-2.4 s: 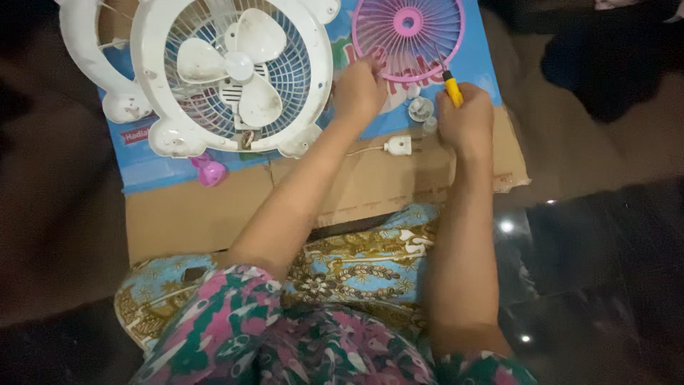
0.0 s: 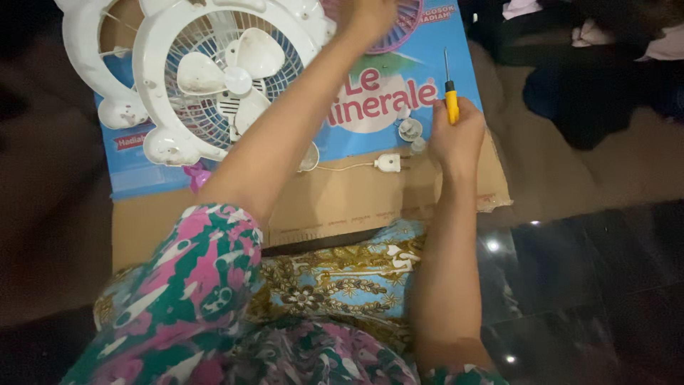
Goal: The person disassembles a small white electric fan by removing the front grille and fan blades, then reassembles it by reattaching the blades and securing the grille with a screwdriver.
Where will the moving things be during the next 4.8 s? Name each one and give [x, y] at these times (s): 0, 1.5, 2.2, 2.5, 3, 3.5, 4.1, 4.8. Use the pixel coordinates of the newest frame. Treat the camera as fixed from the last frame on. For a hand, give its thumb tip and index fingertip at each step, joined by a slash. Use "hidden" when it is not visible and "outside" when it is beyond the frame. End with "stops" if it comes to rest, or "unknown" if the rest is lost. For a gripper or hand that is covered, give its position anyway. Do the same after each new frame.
pink round fan grille: [383, 9] [374, 32] stops
left hand: [386, 5]/[389, 3] [387, 90]/[387, 73] [380, 90]/[385, 84] [417, 128]/[428, 116] [402, 103]/[413, 95] [405, 109]/[412, 107] [397, 107]/[404, 104] [398, 134]/[399, 127]
right hand: [438, 104]/[439, 111] [445, 95]/[448, 102] stops

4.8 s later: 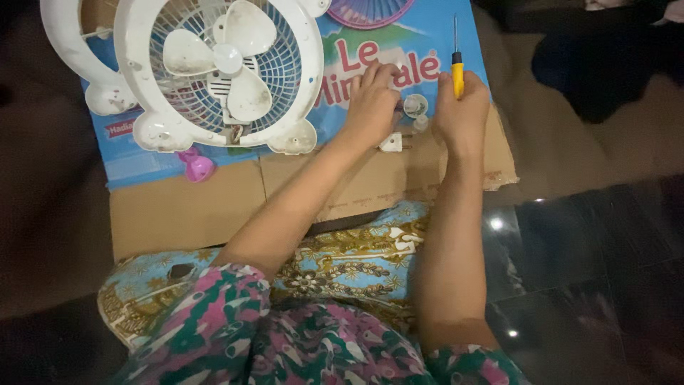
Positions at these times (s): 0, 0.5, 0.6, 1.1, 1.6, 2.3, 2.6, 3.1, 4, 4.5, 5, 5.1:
yellow-handled screwdriver: [457, 67] [457, 67] [458, 66] [458, 66] [460, 66] [460, 67] [460, 69] [457, 69] [452, 75] [450, 86] [440, 94] [450, 89]
white round plastic cap: [415, 105] [415, 105] [415, 105] [415, 105] [415, 105] [415, 105] [415, 105] [415, 105] [412, 101] [411, 99] [406, 87] [406, 87]
left hand: [396, 117]/[397, 110] [398, 115]/[396, 108] [399, 115]/[396, 108] [400, 104]/[395, 102] [392, 96]/[400, 90] [415, 97]/[414, 93] [399, 93]/[406, 86] [357, 165]/[351, 137] [415, 107]/[420, 101] [405, 100]/[414, 84] [394, 91]/[397, 69] [393, 93]/[396, 70]
right hand: [444, 73]/[445, 87] [444, 73]/[446, 88] [445, 73]/[446, 87] [445, 73]/[449, 88] [446, 72]/[450, 85] [447, 73]/[449, 87] [446, 76]/[448, 91] [444, 76]/[448, 90] [439, 79]/[444, 91] [424, 103]/[439, 111] [420, 120]/[435, 119] [433, 111]/[439, 112]

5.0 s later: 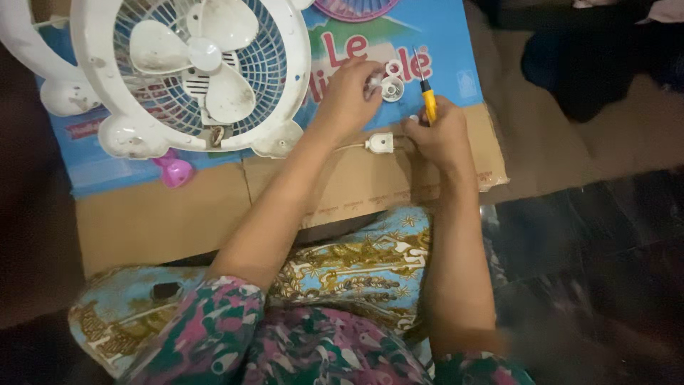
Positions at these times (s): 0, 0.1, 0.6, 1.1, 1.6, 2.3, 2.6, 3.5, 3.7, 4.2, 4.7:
yellow-handled screwdriver: [427, 94] [437, 89] [444, 77] [427, 79] [431, 80] [434, 84] [436, 85] [443, 73] [440, 74] [427, 92] [433, 85]
white round plastic cap: [391, 89] [391, 89] [391, 89] [401, 87] [404, 85] [403, 81] [405, 81] [410, 74] [409, 75] [406, 87] [409, 78]
left hand: [381, 91]/[383, 69] [379, 93]/[382, 70] [389, 114]/[389, 84] [396, 112]/[400, 76] [402, 109]/[409, 74] [393, 91]/[410, 73] [394, 91]/[410, 76] [403, 81]/[406, 62] [401, 82]/[406, 62] [393, 94]/[408, 77] [397, 90]/[410, 71]
right hand: [407, 121]/[422, 119] [420, 112]/[426, 112] [422, 93]/[433, 87] [413, 92]/[415, 83] [417, 93]/[423, 84] [417, 96]/[424, 87] [416, 98]/[421, 80] [419, 78]/[426, 76] [415, 82]/[423, 74] [420, 100]/[423, 86] [417, 89]/[427, 87]

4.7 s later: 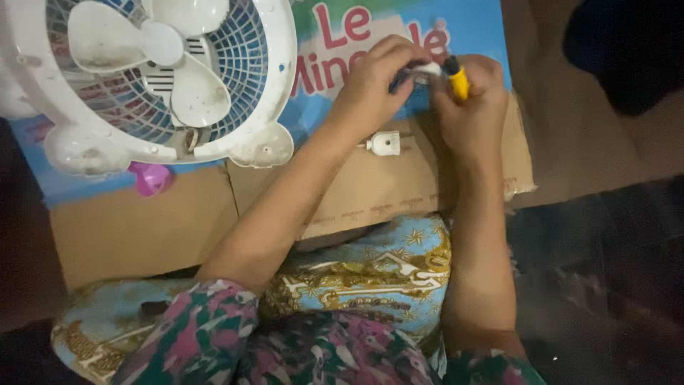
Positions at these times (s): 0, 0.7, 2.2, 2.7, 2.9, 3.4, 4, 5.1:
yellow-handled screwdriver: [455, 75] [456, 97] [447, 115] [470, 106] [474, 104] [465, 80] hidden [404, 157]
white round plastic cap: [425, 71] [425, 63] [419, 75] [436, 46] [437, 50] [429, 65] stops
left hand: [409, 81]/[427, 58] [416, 67]/[419, 44] [409, 78]/[413, 62] [426, 39]/[423, 25] [433, 34]/[433, 19] [385, 143]/[386, 120] [29, 105]/outside [53, 95]/[75, 69]
right hand: [434, 78]/[447, 77] [459, 105]/[460, 125] [452, 122]/[463, 136] [469, 112]/[477, 128] [473, 111]/[483, 131] [460, 83]/[458, 95] [409, 147]/[429, 146] [307, 43]/[299, 48]

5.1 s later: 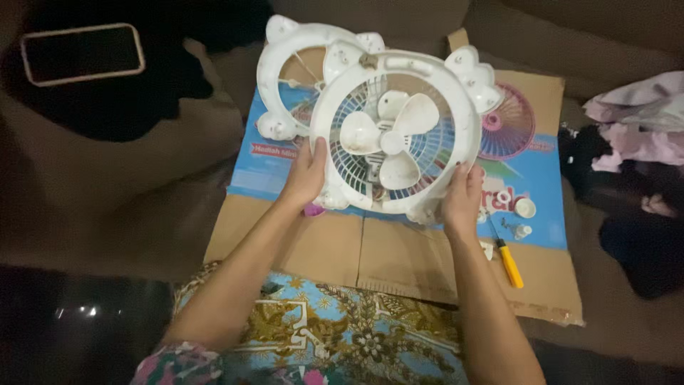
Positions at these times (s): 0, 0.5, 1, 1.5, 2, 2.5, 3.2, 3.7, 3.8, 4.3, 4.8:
white fan body with blades: [395, 137] [401, 135] [395, 141] [390, 137] [394, 141] [402, 147] [403, 148] [406, 148] [413, 152] [408, 158] [418, 172]
left hand: [321, 140]/[326, 134] [315, 143]/[325, 144] [311, 146]/[319, 143] [310, 150]/[318, 152] [312, 151]/[321, 153] [318, 152]/[326, 156] [320, 153]/[327, 158] [333, 164]/[339, 167] [337, 170]/[343, 165] [369, 224]/[359, 209] [350, 173]/[378, 178]
right hand: [463, 166]/[453, 167] [469, 169]/[456, 168] [466, 171]/[456, 171] [377, 213]/[386, 202] [399, 193]/[406, 187] [456, 173]/[486, 158] [486, 162]/[475, 154] [486, 71]/[487, 70] [490, 53]/[489, 65] [466, 96]/[466, 96] [446, 140]/[462, 142]

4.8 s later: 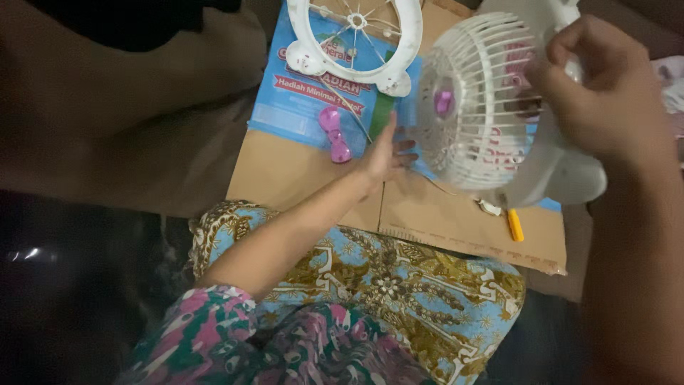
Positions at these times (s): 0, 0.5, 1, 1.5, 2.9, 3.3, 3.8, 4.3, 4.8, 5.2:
white fan body with blades: [502, 105] [478, 101] [461, 117] [465, 120] [460, 120] [450, 120] stops
left hand: [389, 114]/[411, 127] [380, 93]/[393, 109] [379, 113]/[381, 105] [383, 108]/[381, 141] [415, 123]/[375, 35] [365, 57]/[372, 61] [344, 51]/[374, 68] [339, 55]/[364, 63] stops
right hand: [540, 72]/[559, 76] [554, 86]/[564, 91] [539, 116]/[553, 98] [559, 119]/[569, 105] [555, 114]/[535, 112] [546, 116]/[529, 105] [501, 172]/[527, 154] [476, 167]/[495, 153] [479, 160]/[488, 150] [496, 170]/[479, 151]

